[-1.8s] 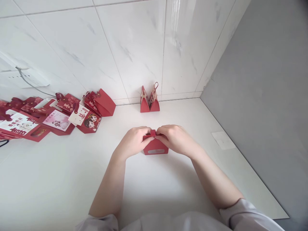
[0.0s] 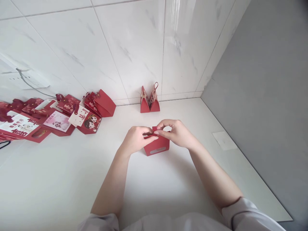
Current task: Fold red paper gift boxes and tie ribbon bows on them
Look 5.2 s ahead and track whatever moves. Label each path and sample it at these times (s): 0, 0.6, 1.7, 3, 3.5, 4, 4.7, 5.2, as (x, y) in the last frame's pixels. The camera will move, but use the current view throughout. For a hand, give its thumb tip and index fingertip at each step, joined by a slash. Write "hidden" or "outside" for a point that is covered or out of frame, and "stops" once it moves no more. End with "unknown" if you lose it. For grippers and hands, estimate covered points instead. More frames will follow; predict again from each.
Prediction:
red paper gift box with window: (156, 143) (158, 144) (155, 138) (153, 126) (154, 123) stops
left hand: (157, 137)/(154, 139) (154, 137)/(153, 139) (151, 134)/(153, 131) (146, 132)/(146, 127) (146, 129)/(146, 127) stops
right hand: (156, 132)/(158, 134) (161, 138)/(159, 138) (165, 133)/(159, 126) (169, 130)/(171, 130) (195, 172)/(215, 179) (202, 166)/(218, 169) (209, 161)/(219, 164) (223, 155)/(220, 158)

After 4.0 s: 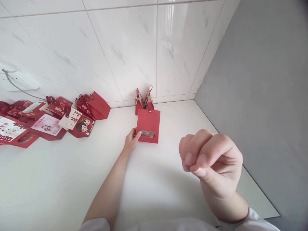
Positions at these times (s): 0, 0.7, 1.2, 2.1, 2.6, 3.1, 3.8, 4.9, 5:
right hand: (187, 169)/(201, 172) (193, 164)/(201, 167) (206, 157)/(202, 161) (258, 160)/(194, 130) (263, 140)/(199, 138) (237, 163)/(221, 150) (212, 191)/(222, 163) (219, 187)/(228, 164) (220, 191)/(228, 167)

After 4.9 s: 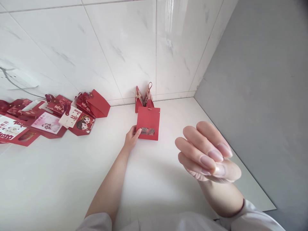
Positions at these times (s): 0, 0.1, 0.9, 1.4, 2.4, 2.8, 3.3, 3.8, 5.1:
red paper gift box with window: (148, 123) (148, 123) (148, 123) (148, 123) (145, 136) stops
left hand: (140, 129)/(141, 127) (140, 129)/(141, 127) (140, 129)/(141, 127) (140, 129)/(141, 127) (165, 172)/(160, 190) (163, 171)/(150, 181) (162, 172)/(149, 184) (161, 175)/(146, 184) (162, 180)/(146, 186)
right hand: (216, 177)/(226, 156) (217, 180)/(225, 158) (212, 182)/(221, 152) (221, 172)/(222, 151) outside/(199, 225) (191, 230)/(193, 208) (186, 222)/(196, 214) (154, 215)/(189, 213) (157, 222)/(182, 213)

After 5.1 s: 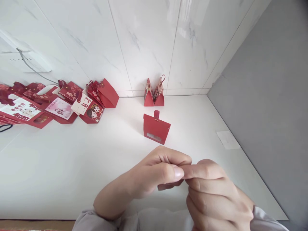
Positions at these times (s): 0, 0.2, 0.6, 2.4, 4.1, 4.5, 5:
left hand: (187, 176)/(167, 180) (188, 178)/(166, 180) (187, 176)/(166, 175) (188, 179)/(171, 182) (177, 173)/(160, 177) (179, 175)/(158, 173) (182, 177)/(166, 174)
right hand: (177, 217)/(199, 211) outside/(206, 223) outside unknown

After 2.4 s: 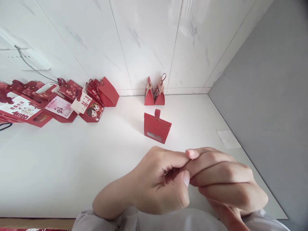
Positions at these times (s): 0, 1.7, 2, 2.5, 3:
left hand: (190, 179)/(173, 183) (180, 174)/(162, 177) (182, 175)/(160, 174) (185, 178)/(167, 174) (185, 180)/(167, 174)

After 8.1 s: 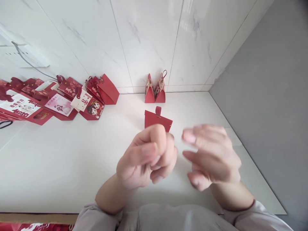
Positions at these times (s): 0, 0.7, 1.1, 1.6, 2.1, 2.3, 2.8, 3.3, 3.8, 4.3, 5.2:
red paper gift box with window: (158, 122) (159, 125) (160, 126) (160, 129) stops
left hand: (160, 145)/(153, 161) (160, 145)/(159, 163) (168, 148)/(163, 169) (178, 157)/(176, 180) (191, 167)/(186, 188) (194, 167)/(187, 189) (195, 172)/(187, 189) (195, 179)/(185, 191) (214, 195)/(213, 205) (211, 186)/(219, 199) (177, 165)/(171, 169)
right hand: (190, 166)/(181, 141) (178, 125)/(177, 132) (179, 126)/(181, 136) (178, 126)/(180, 134) stops

